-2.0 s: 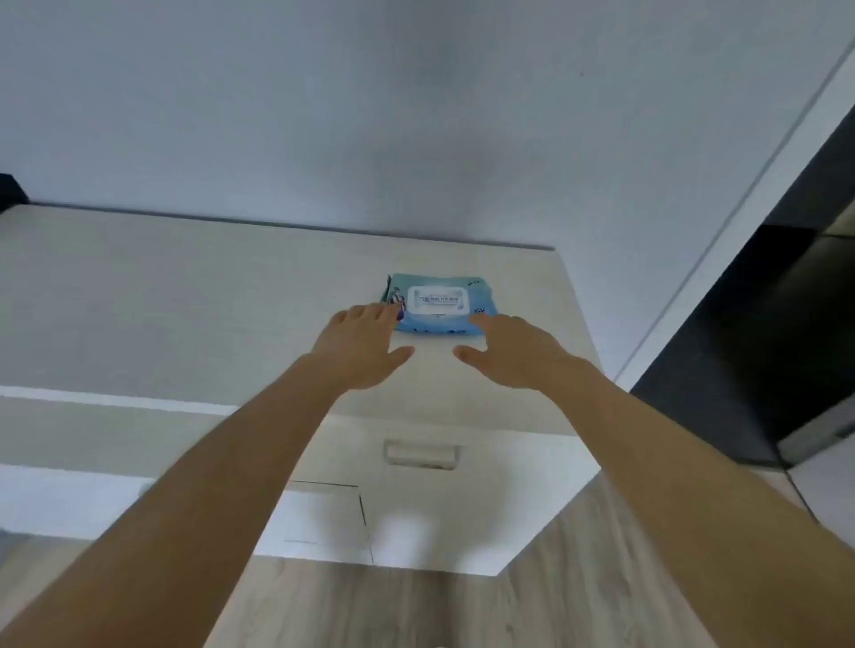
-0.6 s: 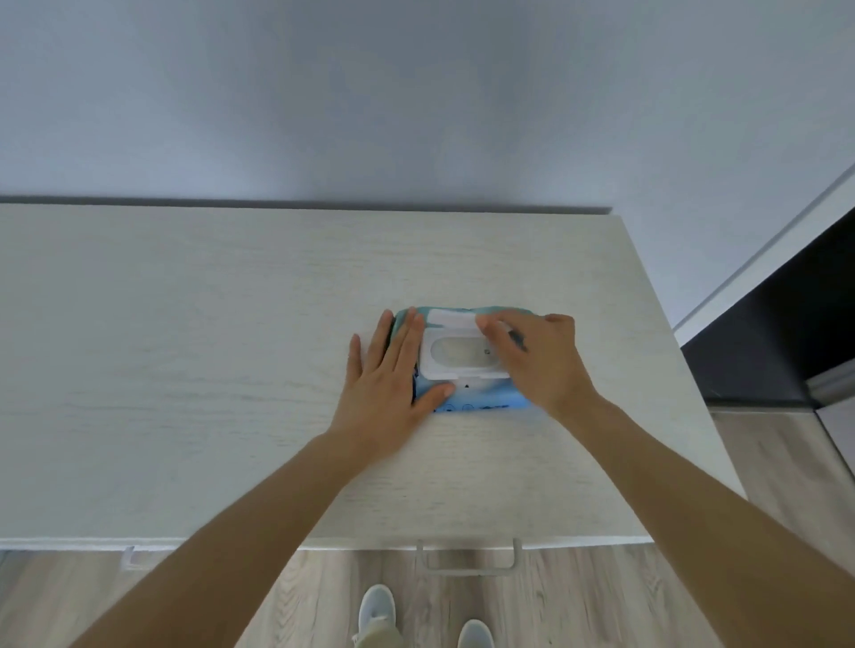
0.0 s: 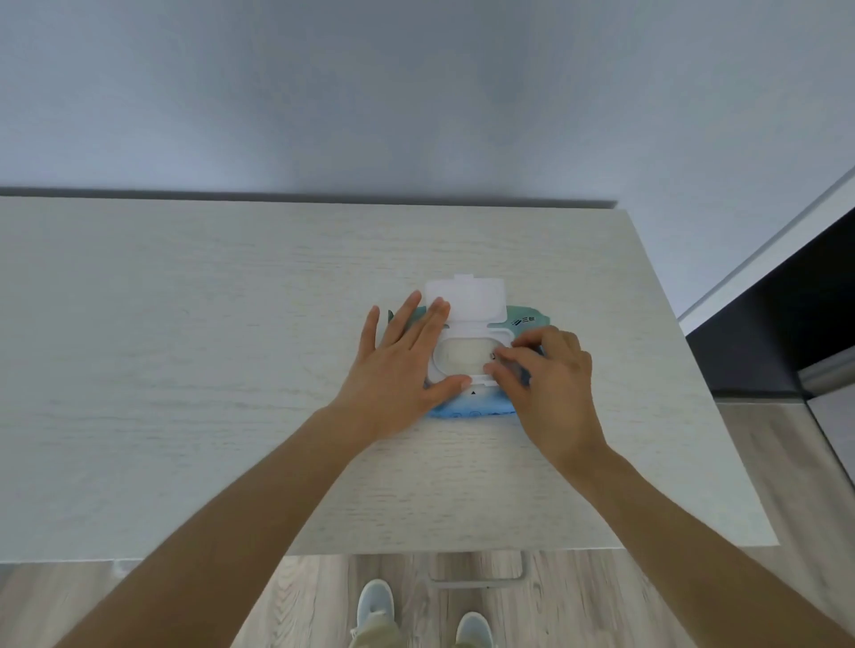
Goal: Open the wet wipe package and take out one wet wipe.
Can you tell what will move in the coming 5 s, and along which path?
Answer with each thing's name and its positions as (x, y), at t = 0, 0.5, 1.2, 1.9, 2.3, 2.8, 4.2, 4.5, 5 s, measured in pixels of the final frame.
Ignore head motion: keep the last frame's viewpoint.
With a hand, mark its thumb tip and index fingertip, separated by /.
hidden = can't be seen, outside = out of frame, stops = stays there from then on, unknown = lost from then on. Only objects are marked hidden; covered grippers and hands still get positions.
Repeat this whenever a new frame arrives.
left hand: (465, 372)/(438, 291) (476, 367)/(452, 283) (449, 371)/(442, 323) (450, 371)/(440, 330) (450, 371)/(441, 333) stops
right hand: (493, 367)/(499, 355) (453, 336)/(456, 344) (462, 352)/(463, 354) (468, 345)/(470, 352) (480, 348)/(477, 354) (474, 346)/(473, 354) (472, 341)/(466, 343) (465, 340)/(457, 323) (482, 323)/(479, 328)

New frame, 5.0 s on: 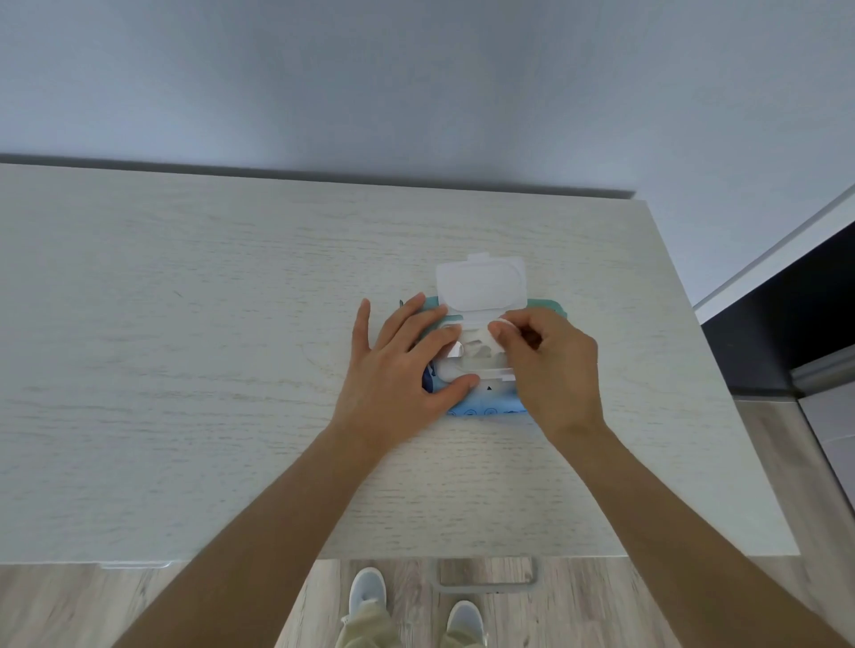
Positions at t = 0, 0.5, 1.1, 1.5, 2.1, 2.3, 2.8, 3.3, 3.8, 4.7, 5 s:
white wet wipe: (492, 337) (495, 337) (478, 344) (490, 338) (486, 338) (484, 340) (554, 349) (535, 369) (595, 352) (585, 392) (592, 445)
left hand: (472, 373)/(451, 332) (471, 374)/(450, 331) (472, 371)/(450, 332) (474, 371)/(450, 332) (474, 373)/(448, 334) (473, 372)/(450, 336) (479, 376)/(452, 305) (492, 389)/(469, 328) (511, 394)/(500, 343) (506, 419)/(481, 374) (525, 436)/(491, 351)
right hand: (499, 317)/(496, 322) (505, 315)/(501, 311) (488, 342)/(486, 330) (506, 315)/(501, 309) (502, 318)/(493, 314) (468, 335)/(469, 317) (558, 336)/(558, 326) (504, 370)/(515, 355) (584, 346)/(574, 318) (586, 377)/(574, 385) (565, 421)/(577, 406)

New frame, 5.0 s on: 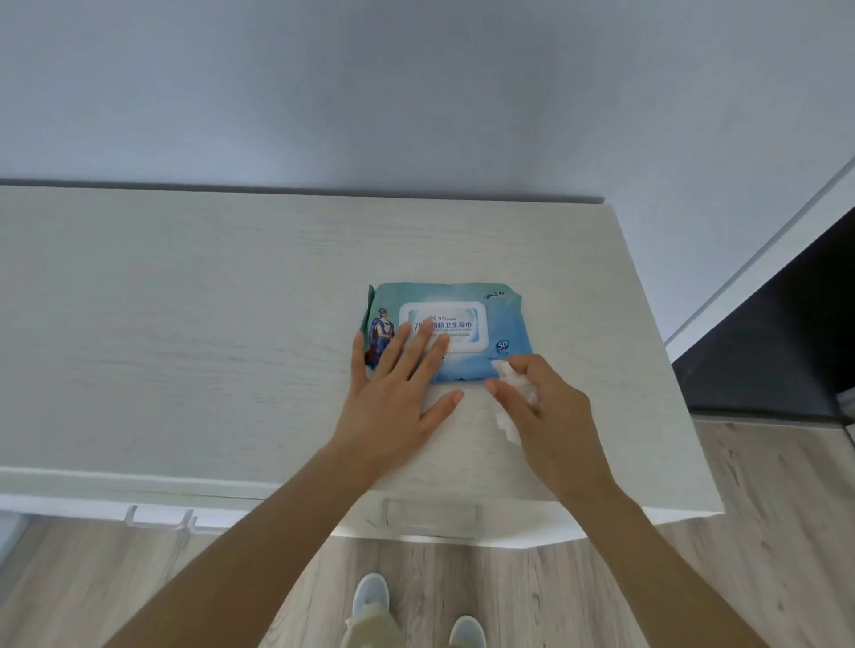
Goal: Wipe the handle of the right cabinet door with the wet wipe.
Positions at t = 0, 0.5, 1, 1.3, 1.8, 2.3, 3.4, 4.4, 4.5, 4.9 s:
white wet wipe: (513, 395) (500, 468) (496, 600) (509, 574) (482, 535) (482, 560) (480, 544) (465, 565) (457, 560) (446, 563)
left hand: (457, 388)/(441, 323) (414, 468)/(387, 419) (352, 604)/(342, 517) (370, 575)/(355, 498) (418, 512)/(363, 474) (416, 501)/(359, 481) (410, 504)/(362, 486) (407, 499)/(363, 486) (405, 497)/(364, 485) (404, 493)/(366, 483)
right hand: (490, 374)/(501, 362) (505, 429)/(494, 437) (485, 582)/(488, 579) (495, 560)/(495, 554) (471, 536)/(471, 504) (475, 550)/(478, 552) (476, 541)/(486, 535) (458, 554)/(467, 562) (448, 549)/(449, 548) (451, 556)/(454, 566)

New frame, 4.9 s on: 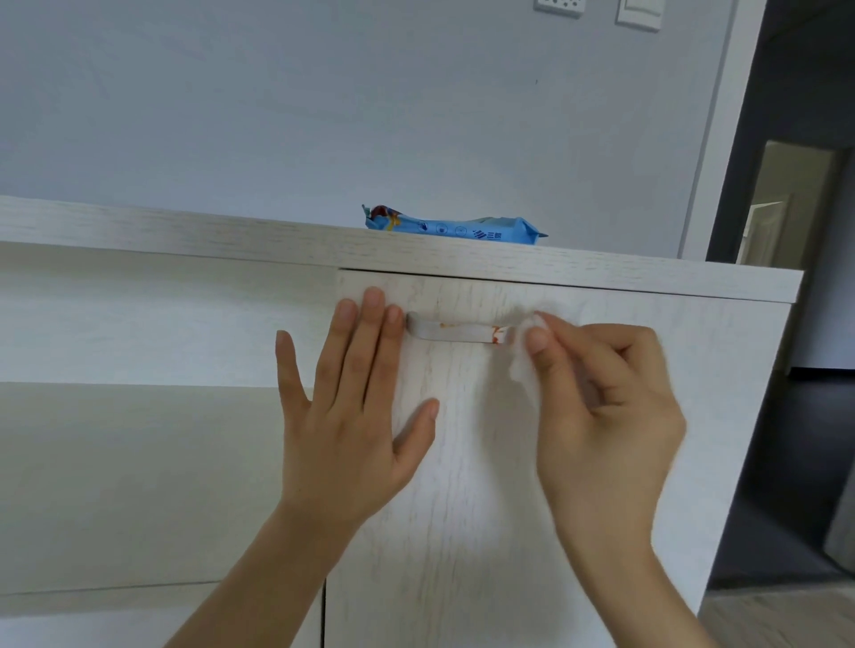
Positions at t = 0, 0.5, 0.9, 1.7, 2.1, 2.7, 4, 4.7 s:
white wet wipe: (532, 350) (562, 353) (569, 358) (558, 355) (528, 369) (533, 350) (462, 351) (473, 369)
right hand: (537, 328)/(553, 296) (563, 326)/(560, 304) (563, 329)/(550, 325) (557, 328)/(560, 322) (520, 338)/(526, 319) (513, 330)/(518, 311) (431, 329)/(430, 316) (446, 337)/(456, 331)

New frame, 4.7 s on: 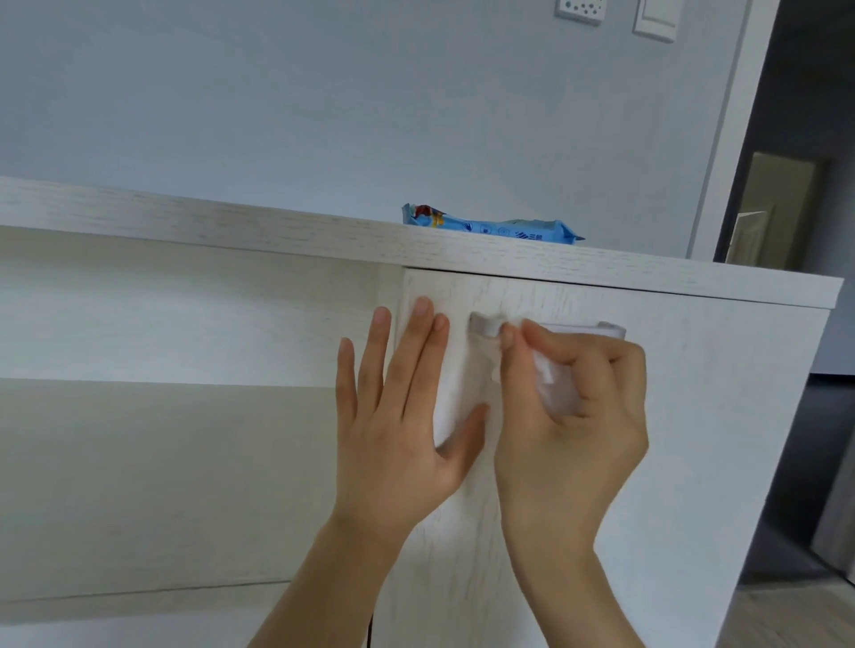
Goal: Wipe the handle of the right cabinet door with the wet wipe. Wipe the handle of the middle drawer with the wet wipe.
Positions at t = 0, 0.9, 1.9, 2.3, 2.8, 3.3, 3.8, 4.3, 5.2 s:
white wet wipe: (546, 370) (540, 361) (626, 364) (610, 375) (522, 487) outside outside outside outside
left hand: (477, 388)/(432, 314) (471, 390)/(427, 316) (471, 391)/(427, 317) (454, 414)/(422, 333) (351, 519)/(333, 443) outside outside outside outside
right hand: (518, 338)/(528, 332) (508, 325)/(522, 317) (639, 325)/(638, 321) (604, 339)/(615, 332) (497, 460)/(508, 447) outside outside outside outside

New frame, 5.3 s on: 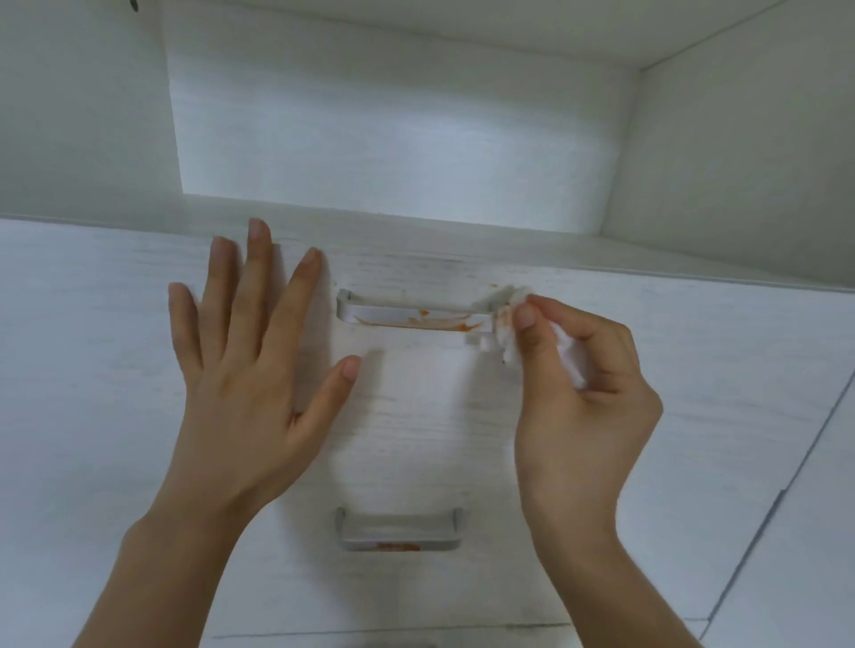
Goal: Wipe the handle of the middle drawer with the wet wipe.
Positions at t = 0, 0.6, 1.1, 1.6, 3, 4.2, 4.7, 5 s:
white wet wipe: (532, 338) (526, 334) (518, 335) (501, 346) (452, 349) (444, 337) (419, 336) (420, 334)
left hand: (350, 342)/(306, 245) (378, 365)/(308, 249) (378, 364)/(307, 250) (376, 361)/(305, 249) (370, 366)/(305, 252) (362, 369)/(303, 259) (350, 353)/(303, 262) (353, 349)/(306, 261)
right hand: (525, 311)/(526, 303) (518, 304)/(512, 298) (515, 311)/(514, 287) (478, 319)/(483, 286) (446, 341)/(453, 297) (424, 329)/(435, 288) (395, 328)/(408, 292) (395, 325)/(400, 291)

